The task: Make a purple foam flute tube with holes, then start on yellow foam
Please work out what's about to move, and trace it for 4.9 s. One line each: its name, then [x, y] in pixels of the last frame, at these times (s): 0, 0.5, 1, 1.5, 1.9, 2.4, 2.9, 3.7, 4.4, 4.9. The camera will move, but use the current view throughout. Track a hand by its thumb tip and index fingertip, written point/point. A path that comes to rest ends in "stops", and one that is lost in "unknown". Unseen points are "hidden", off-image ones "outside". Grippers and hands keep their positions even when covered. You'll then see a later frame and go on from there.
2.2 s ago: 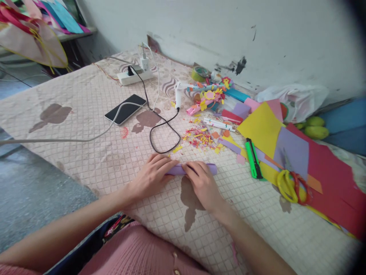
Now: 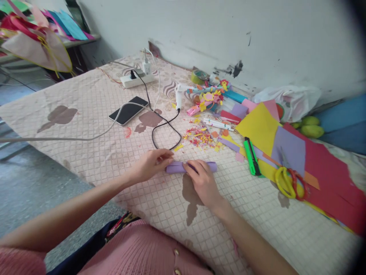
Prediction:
purple foam tube: [191, 167] [193, 167] [195, 163] [200, 164] [200, 167] [199, 170] [197, 173] [195, 181] [189, 183] [188, 171]
left hand: [172, 161]/[174, 157] [183, 166]/[180, 166] [192, 167]/[191, 169] [193, 172]/[192, 173] [191, 175]/[192, 174] [191, 179]/[190, 178] [191, 182]/[189, 181] [193, 185]/[195, 184] [208, 177]/[206, 180] [193, 160]/[200, 166]
right hand: [189, 173]/[181, 165] [191, 175]/[182, 166] [196, 172]/[192, 161] [209, 160]/[222, 144] [212, 160]/[217, 152] [216, 159]/[218, 161] [219, 158]/[217, 163] [220, 162]/[218, 160] [212, 165]/[210, 158] [213, 168]/[220, 156]

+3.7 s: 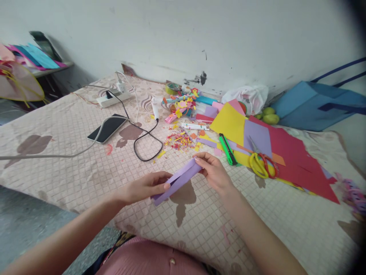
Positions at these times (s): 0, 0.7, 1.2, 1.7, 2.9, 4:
purple foam tube: [177, 181] [172, 184] [172, 174] [173, 167] hidden [134, 133]
white hot glue gun: [156, 104] [156, 104] [156, 104] [156, 104] [156, 104] [162, 127]
left hand: [174, 185]/[178, 184] [187, 175]/[188, 179] [175, 163]/[182, 167] [174, 158]/[181, 162] unknown
right hand: [196, 160]/[195, 158] [189, 163]/[189, 158] [191, 166]/[195, 154] [175, 184]/[168, 172] [168, 143]/[161, 135] [158, 137]/[161, 145]

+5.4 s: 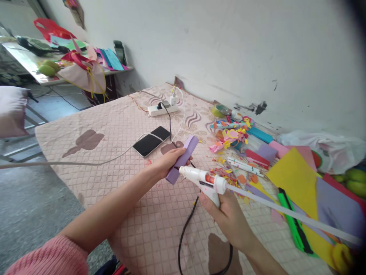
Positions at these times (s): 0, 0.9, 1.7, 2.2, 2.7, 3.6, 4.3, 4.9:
purple foam tube: [182, 160] [182, 160] [183, 161] [183, 162] [183, 162] [182, 164] [174, 155] [187, 176]
white hot glue gun: [205, 183] [201, 192] [207, 181] [209, 176] [213, 168] [223, 153] [205, 126] [205, 126]
left hand: [187, 149]/[192, 154] [186, 150]/[190, 154] [188, 150]/[192, 156] [189, 151]/[193, 154] [189, 151]/[192, 156] [189, 154]/[191, 159] [181, 144]/[185, 148] [197, 165]/[197, 171]
right hand: [201, 194]/[201, 198] [196, 206]/[189, 194] [203, 193]/[200, 190] [204, 186]/[200, 182] [208, 178]/[206, 177] [218, 161]/[218, 170] [198, 128]/[200, 126] [216, 144]/[208, 145]

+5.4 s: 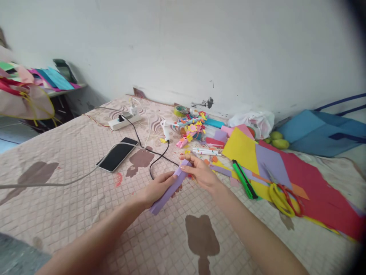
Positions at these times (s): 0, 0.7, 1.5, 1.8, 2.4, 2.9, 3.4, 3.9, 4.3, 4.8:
purple foam tube: [170, 188] [184, 196] [191, 187] [192, 185] [193, 193] [188, 195] [193, 202] [191, 203] [191, 203] [202, 220]
left hand: [180, 175]/[183, 180] [193, 183]/[193, 187] [191, 209]/[181, 186] [190, 193]/[178, 180] [193, 190]/[187, 186] [197, 195]/[191, 190] [196, 197]/[190, 191] [193, 200]/[191, 196] [191, 194]/[189, 196] [201, 206]/[196, 200]
right hand: [181, 167]/[181, 159] [193, 178]/[193, 165] [203, 176]/[204, 169] [206, 179]/[209, 175] [212, 190]/[210, 183] [198, 204]/[186, 189] [202, 201]/[191, 191] [201, 208]/[189, 197] [197, 213]/[187, 199] [202, 200]/[197, 192]

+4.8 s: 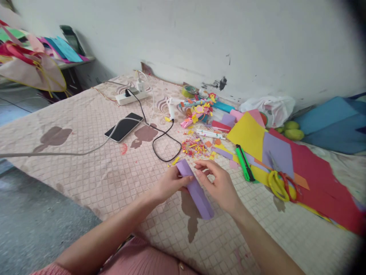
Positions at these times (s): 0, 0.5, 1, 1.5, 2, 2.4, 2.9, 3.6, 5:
purple foam tube: [195, 189] [197, 195] [198, 200] [196, 201] [198, 200] [201, 202] [196, 186] stops
left hand: [196, 177]/[193, 173] [200, 185]/[197, 182] [199, 190]/[194, 190] [199, 189]/[194, 189] [204, 189]/[199, 188] [216, 197]/[211, 190] [217, 192]/[213, 191] stops
right hand: [198, 172]/[194, 165] [191, 173]/[191, 165] [192, 169]/[198, 175] [196, 162]/[197, 171] unknown

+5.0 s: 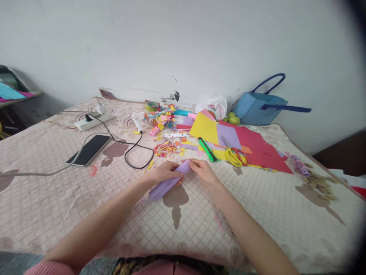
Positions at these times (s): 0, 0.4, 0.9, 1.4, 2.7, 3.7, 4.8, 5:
purple foam tube: [169, 180] [173, 179] [185, 152] [179, 153] [185, 151] [183, 155] [191, 156] [191, 157]
left hand: [186, 177]/[184, 178] [187, 173]/[187, 175] [175, 150]/[171, 144] [182, 159]/[178, 149] [176, 154]/[168, 144] [177, 158]/[174, 152] [184, 163]/[183, 162] [185, 164]/[184, 162]
right hand: [188, 162]/[183, 163] [184, 167]/[181, 162] [197, 154]/[197, 153] [193, 156]/[193, 154] [192, 158]/[193, 156] [193, 159]/[193, 154] [191, 158]/[190, 157] [191, 158]/[191, 158]

